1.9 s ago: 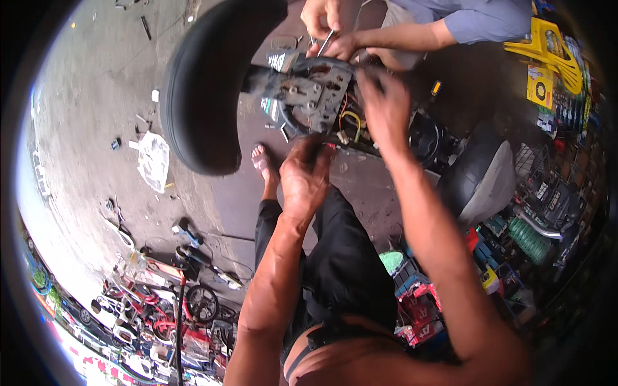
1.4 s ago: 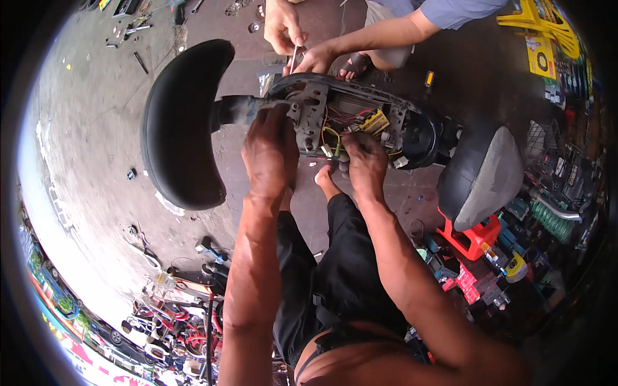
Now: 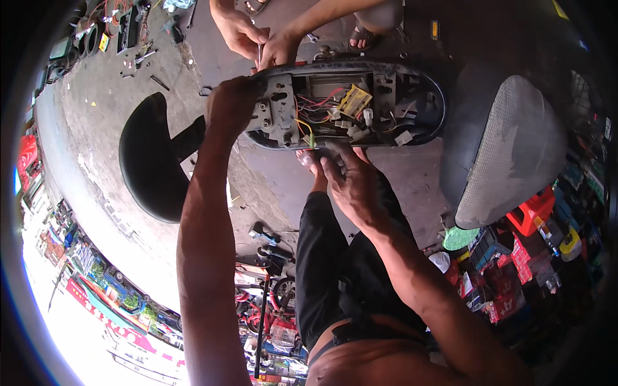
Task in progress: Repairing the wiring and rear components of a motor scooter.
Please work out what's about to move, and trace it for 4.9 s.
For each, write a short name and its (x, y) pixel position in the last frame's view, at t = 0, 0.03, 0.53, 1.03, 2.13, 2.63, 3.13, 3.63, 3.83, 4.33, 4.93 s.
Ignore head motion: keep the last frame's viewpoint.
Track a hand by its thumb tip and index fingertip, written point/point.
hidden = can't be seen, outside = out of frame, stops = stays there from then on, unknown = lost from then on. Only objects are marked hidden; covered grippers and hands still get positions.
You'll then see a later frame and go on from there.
bundle of colored wires with plastic connectors: (336, 116) (336, 116) (332, 112) (332, 103) (333, 103) (329, 110) (327, 103) (326, 106) stops
left hand: (266, 85)/(256, 93) (264, 84)/(254, 92) (255, 92)/(257, 81) (257, 91)/(267, 76) (252, 84)/(261, 74) (249, 83)/(259, 71) (251, 81)/(259, 73) (230, 91)/(243, 78) (240, 96)/(256, 80) (227, 81)/(228, 77) (251, 89)/(249, 91)
right hand: (327, 154)/(330, 140) (327, 155)/(329, 141) (322, 132)/(327, 116) (318, 121)/(322, 113) (339, 123)/(336, 104) (337, 95)/(347, 85) (328, 125)/(330, 109) (328, 109)/(326, 96) (329, 116)/(330, 101) (332, 118)/(338, 99) (327, 137)/(329, 112)

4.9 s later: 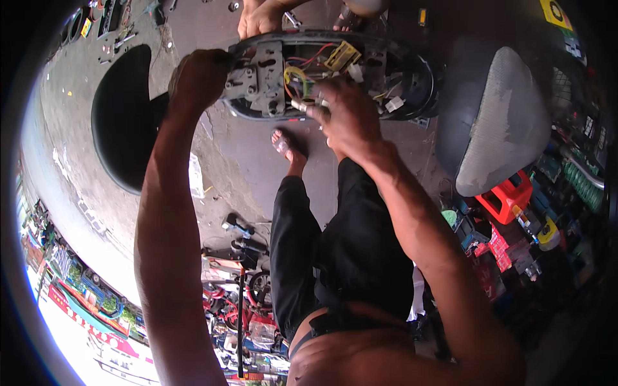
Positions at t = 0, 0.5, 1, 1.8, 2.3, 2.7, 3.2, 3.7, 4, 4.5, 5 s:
bundle of colored wires with plastic connectors: (314, 81) (316, 77) (321, 78) (321, 80) (325, 80) (323, 77) (326, 78) (325, 79) (320, 80) (321, 70) (324, 79)
left hand: (235, 59)/(231, 63) (237, 60)/(236, 62) (219, 61)/(222, 59) (247, 49)/(232, 58) (250, 46)/(240, 55) (249, 45)/(235, 57) (244, 45)/(231, 56) (252, 47)/(235, 57) (256, 45)/(239, 55) (257, 42)/(243, 52) (252, 50)/(250, 56)
right hand: (311, 110)/(315, 85) (320, 60)/(326, 51) (351, 102)/(363, 88) (326, 114)/(338, 103) (340, 103)/(339, 96) (331, 105)/(338, 94) (337, 108)/(339, 102) (329, 119)/(334, 103) (325, 111)/(330, 82) (326, 94)/(331, 85) (344, 91)/(343, 79)

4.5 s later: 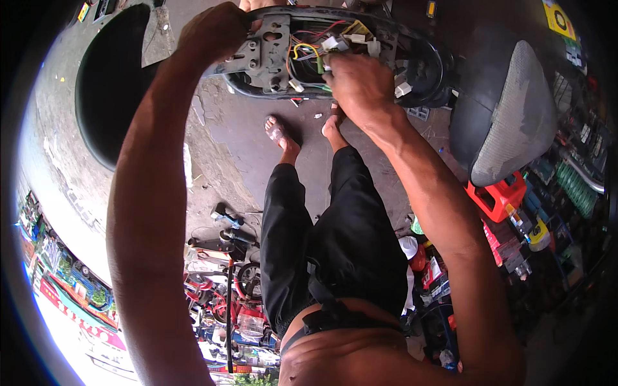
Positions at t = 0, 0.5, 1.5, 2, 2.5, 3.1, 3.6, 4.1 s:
bundle of colored wires with plastic connectors: (323, 52) (328, 60) (342, 62) (345, 63) (342, 55) (337, 60) (330, 68) (334, 69)
left hand: (258, 19)/(241, 30) (251, 27)/(249, 35) (264, 26)/(256, 8) (347, 85)/(347, 72) (355, 83)/(352, 84) (348, 91)/(348, 82) (243, 37)/(225, 31) (252, 30)/(240, 18)
right hand: (328, 76)/(333, 68) (348, 73)/(348, 61) (369, 82)/(366, 65) (359, 89)/(361, 65) (355, 90)/(355, 63) (361, 89)/(354, 71) (345, 99)/(348, 79) (348, 104)/(353, 88)

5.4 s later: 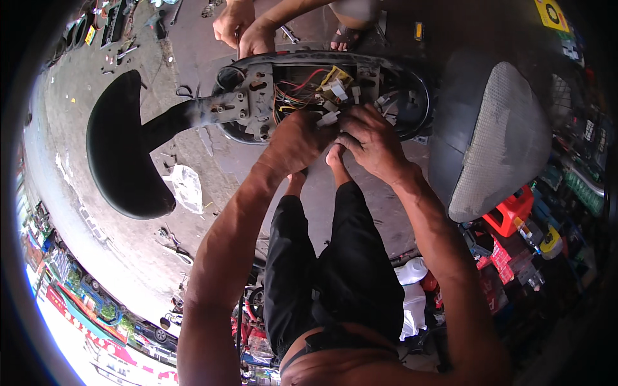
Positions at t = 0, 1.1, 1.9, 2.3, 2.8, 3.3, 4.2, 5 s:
bundle of colored wires with plastic connectors: (323, 104) (312, 118) (325, 105) (325, 99) (333, 96) (324, 90) (314, 81) (320, 77)
left hand: (325, 140)/(331, 130) (329, 167)/(324, 144) (348, 214)/(349, 187) (264, 149)/(267, 139) (280, 140)/(269, 123) (282, 101)/(257, 90) (223, 87)/(219, 69) (265, 57)/(237, 36)
right hand: (342, 138)/(341, 125) (343, 128)/(344, 114) (322, 133)/(318, 142) (319, 112)/(325, 112) (334, 102)/(334, 90) (330, 102)/(330, 92) (336, 89)/(328, 83) (334, 163)/(338, 155)

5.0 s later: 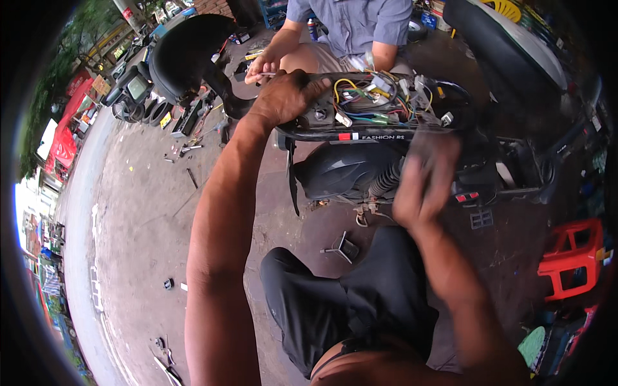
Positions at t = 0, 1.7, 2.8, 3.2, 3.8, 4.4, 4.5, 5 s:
left hand: (328, 82)/(303, 86) (318, 66)/(304, 77) (322, 73)/(301, 83) stops
right hand: (412, 154)/(414, 137) (300, 153)/(297, 137) (403, 163)/(404, 151) (307, 146)/(306, 138) (299, 144)/(295, 136) (309, 144)/(300, 151) (311, 143)/(305, 144) (311, 149)/(306, 149)

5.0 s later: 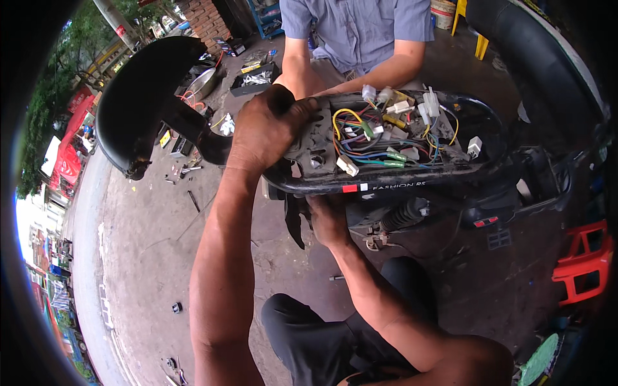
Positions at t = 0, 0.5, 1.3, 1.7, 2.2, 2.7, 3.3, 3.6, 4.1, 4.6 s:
bundle of colored wires with plastic connectors: (383, 130) (383, 130) (373, 131) (362, 135) (360, 131) (353, 125) (354, 134) (354, 138) (354, 137) (359, 139)
left hand: (309, 102)/(290, 110) (279, 124)/(267, 113) (313, 174)/(321, 176) (320, 174)/(323, 173) (307, 187)/(305, 174) (306, 177)/(312, 177) (312, 175)/(314, 162) (310, 169)/(310, 158) (305, 164)/(304, 154) (303, 194)/(306, 186)
right hand: (309, 188)/(304, 187) (299, 192)/(294, 182) (405, 132)/(404, 123) (360, 152)/(369, 147) (354, 100)/(356, 107) (349, 107)/(343, 93) (360, 141)/(335, 100) (364, 150)/(327, 108) (364, 122)/(351, 102) (367, 135)/(357, 117)

